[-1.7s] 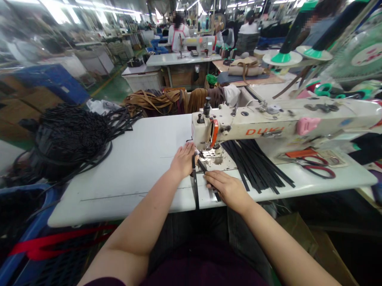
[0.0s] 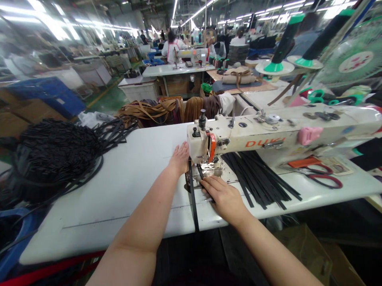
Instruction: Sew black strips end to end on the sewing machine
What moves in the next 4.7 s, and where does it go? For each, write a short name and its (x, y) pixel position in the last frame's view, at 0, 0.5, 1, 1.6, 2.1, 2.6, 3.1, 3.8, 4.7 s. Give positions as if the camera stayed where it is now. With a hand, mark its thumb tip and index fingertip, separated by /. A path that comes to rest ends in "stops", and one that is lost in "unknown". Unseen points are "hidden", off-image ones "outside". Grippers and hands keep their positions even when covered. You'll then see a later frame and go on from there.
long black strip: (192, 189) (190, 186) (182, 182) (166, 197) (183, 197) (190, 195) (189, 196) stops
pink thread snips: hidden hidden hidden hidden hidden hidden (204, 189) (198, 185) (274, 154)
left hand: (193, 159)/(193, 149) (189, 156)/(189, 143) (180, 144)/(184, 143) (169, 170)/(175, 166) (182, 194)/(187, 185) (194, 189)/(187, 166) (187, 189)/(187, 186) (190, 187)/(193, 193) (159, 196)/(161, 178)
right hand: (206, 190)/(200, 180) (205, 190)/(199, 179) (203, 188)/(199, 176) (200, 181)/(198, 168) (205, 183)/(203, 178) (210, 184)/(204, 179) (206, 190)/(204, 183) (199, 182)/(197, 178) (292, 157)/(289, 158)

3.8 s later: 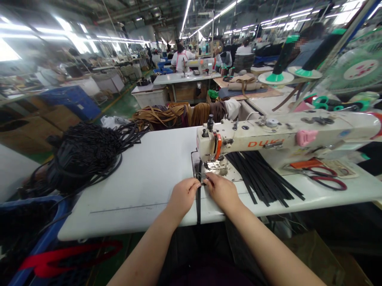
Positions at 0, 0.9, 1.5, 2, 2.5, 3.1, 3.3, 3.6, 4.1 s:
long black strip: (198, 193) (199, 193) (199, 193) (199, 193) (199, 193) (178, 191) (181, 191) (183, 194) (185, 195)
pink thread snips: (205, 183) (274, 154) stops
left hand: (198, 183)/(201, 188) (170, 191)/(171, 176) (111, 212)/(113, 196) unknown
right hand: (206, 179)/(204, 176) (290, 157)/(289, 158) (259, 121)/(258, 120) (248, 176)/(251, 175) (243, 174)/(248, 170) (239, 173)/(248, 168) (237, 174)/(247, 168) (239, 177)/(245, 172) (244, 181)/(245, 177)

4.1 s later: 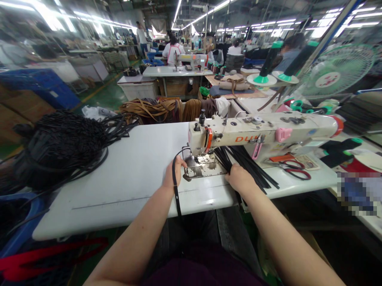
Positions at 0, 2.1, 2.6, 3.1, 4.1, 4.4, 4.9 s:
long black strip: (175, 188) (191, 184) (190, 184) (190, 185) (192, 182) stops
bunch of short black strips: (228, 165) (217, 192) (218, 191) (218, 191) (218, 190) (223, 196) (226, 198)
left hand: (178, 155)/(186, 167) (193, 149)/(195, 147) unknown
right hand: (230, 173)/(231, 170) (207, 198)/(209, 198) (207, 196)/(209, 197) (207, 195)/(210, 197) (210, 193)/(211, 196) (218, 196)/(214, 202) (217, 201)/(218, 204)

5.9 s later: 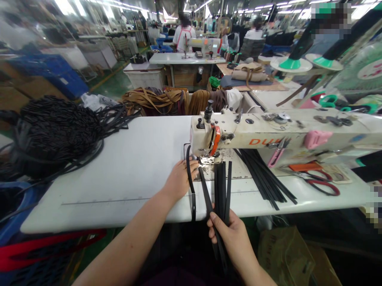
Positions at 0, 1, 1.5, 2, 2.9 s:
bunch of short black strips: (221, 203) (217, 195) (217, 194) (219, 198) (226, 208)
right hand: (209, 209)/(210, 207) (205, 197)/(208, 197) (205, 195)/(209, 196) (206, 197)/(209, 196) (218, 211)/(216, 213)

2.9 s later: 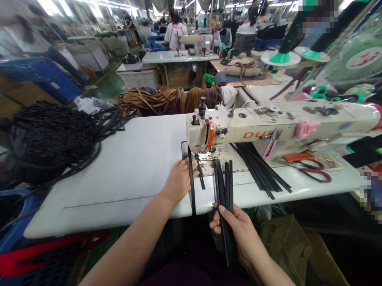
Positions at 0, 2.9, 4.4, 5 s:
bunch of short black strips: (225, 200) (218, 194) (222, 204) (223, 203)
left hand: (196, 171)/(200, 164) (192, 144)/(194, 144) (197, 175)/(200, 166) (197, 172)/(199, 163)
right hand: (217, 203)/(215, 206) (208, 196)/(209, 199) (216, 210)/(217, 216) (215, 209)/(216, 212)

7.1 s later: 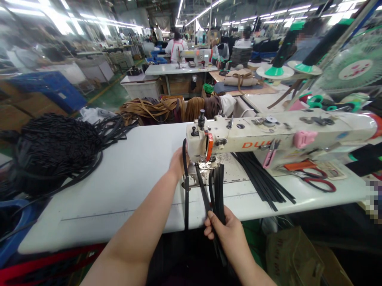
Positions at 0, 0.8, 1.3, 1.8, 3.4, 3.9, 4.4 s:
long black strip: (187, 183) (195, 189) (193, 180) (193, 190) hidden (190, 186) (189, 186)
left hand: (192, 151)/(193, 152) (198, 182)/(202, 171) stops

